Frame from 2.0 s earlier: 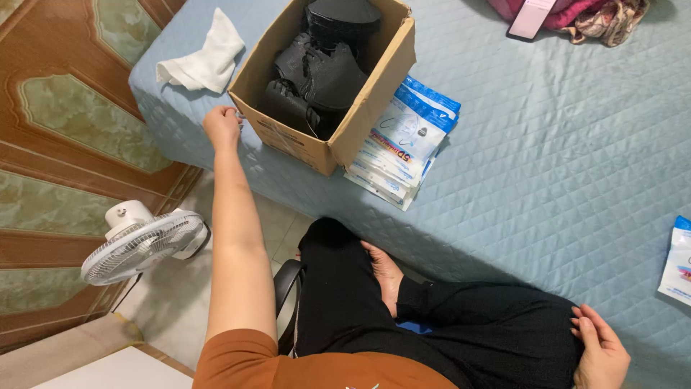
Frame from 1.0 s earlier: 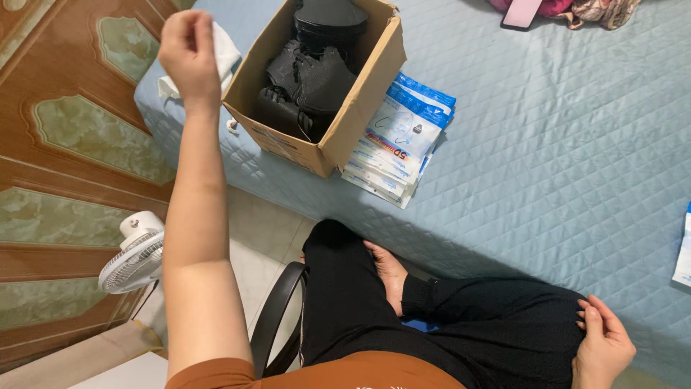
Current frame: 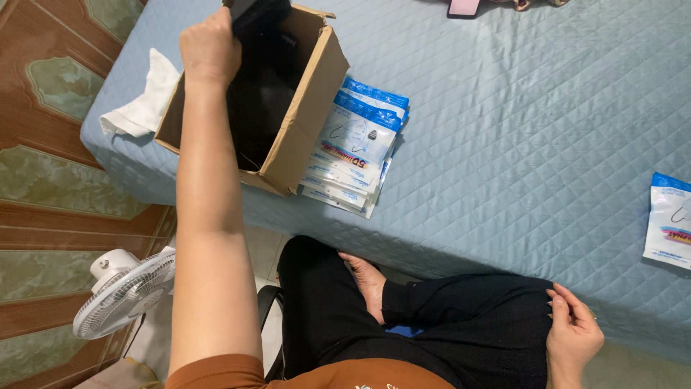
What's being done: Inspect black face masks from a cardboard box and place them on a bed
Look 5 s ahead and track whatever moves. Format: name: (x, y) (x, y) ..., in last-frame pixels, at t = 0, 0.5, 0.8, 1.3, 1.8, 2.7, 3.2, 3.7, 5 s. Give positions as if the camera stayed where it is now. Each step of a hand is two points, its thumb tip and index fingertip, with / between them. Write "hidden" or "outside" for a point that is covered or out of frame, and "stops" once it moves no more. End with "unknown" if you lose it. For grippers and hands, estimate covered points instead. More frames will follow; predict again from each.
stack of black face masks: (260, 15) (359, 87) (461, 232) (468, 234) (453, 245) (483, 149) (493, 145) stops
left hand: (220, 34)/(220, 22) (328, 143)/(336, 128) (440, 271)/(436, 263) (460, 270)/(435, 245) (437, 244)/(432, 229) (426, 169)/(431, 158) (439, 43)/(445, 10) (448, 25)/(437, 4) (441, 34)/(435, 3)
right hand: (558, 298)/(558, 289) (469, 316)/(458, 300) (456, 280)/(428, 273) (500, 227)/(479, 225) (484, 240)/(463, 238) (513, 149)/(491, 138) (519, 143)/(499, 128) stops

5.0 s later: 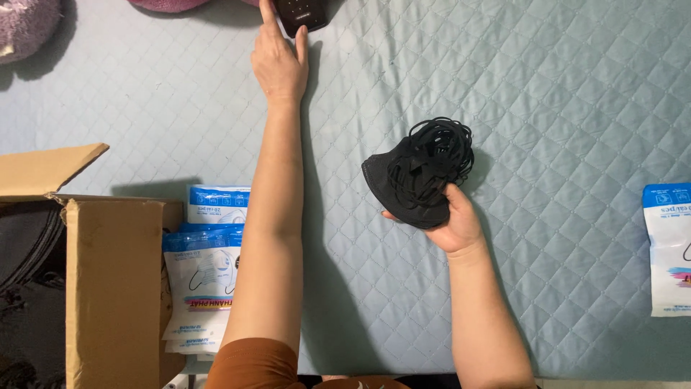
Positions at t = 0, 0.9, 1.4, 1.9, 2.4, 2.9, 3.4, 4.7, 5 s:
left hand: (302, 25)/(260, 1) (319, 42)/(287, 8) (334, 45)/(304, 8) (290, 16)/outside (276, 27)/outside (276, 47)/(286, 9) (274, 51)/(291, 12) unknown
right hand: (445, 184)/(415, 163) (439, 183)/(410, 164) (434, 184)/(406, 166) (435, 183)/(409, 164) (435, 184)/(407, 167) (432, 181)/(406, 163) stops

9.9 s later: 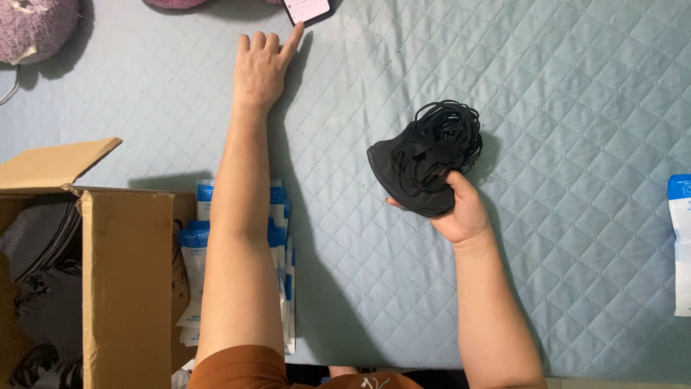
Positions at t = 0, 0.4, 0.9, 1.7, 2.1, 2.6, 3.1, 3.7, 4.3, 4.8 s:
left hand: (280, 51)/(298, 20) (282, 57)/(301, 24) (283, 59)/(302, 26) (293, 51)/(312, 18) (282, 48)/(305, 10) (289, 53)/(309, 19) (284, 49)/(302, 7) (283, 46)/(302, 6) (281, 46)/(301, 5) (286, 26)/outside

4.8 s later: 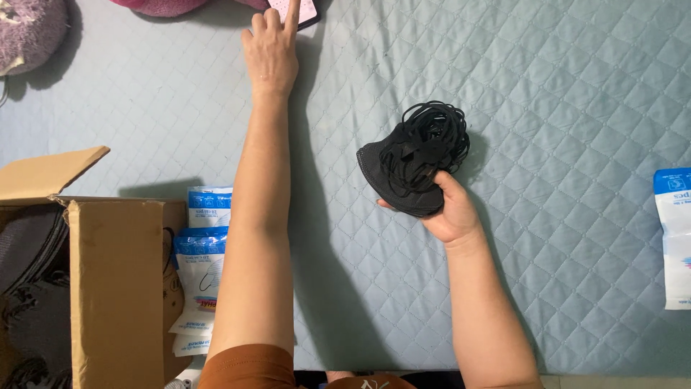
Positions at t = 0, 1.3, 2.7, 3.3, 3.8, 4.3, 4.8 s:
left hand: (278, 32)/outside (265, 48)/(278, 4) (274, 47)/(289, 6) (277, 50)/(294, 13) (274, 50)/(291, 7) (277, 45)/(293, 1) (290, 28)/outside

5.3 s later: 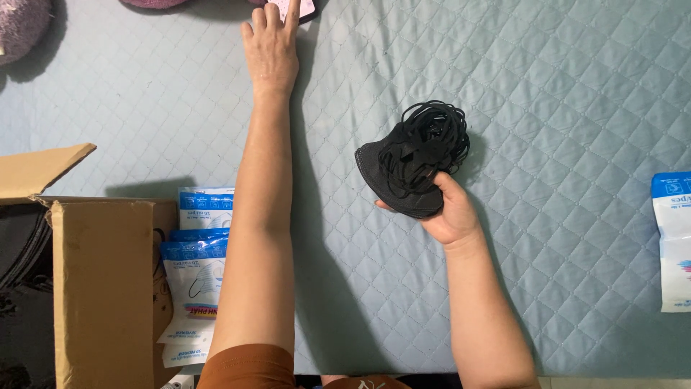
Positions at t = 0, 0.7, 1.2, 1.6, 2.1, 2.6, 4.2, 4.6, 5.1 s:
left hand: (278, 27)/outside (280, 16)/outside (279, 25)/outside (273, 38)/outside (279, 40)/outside (285, 36)/(275, 3) unknown

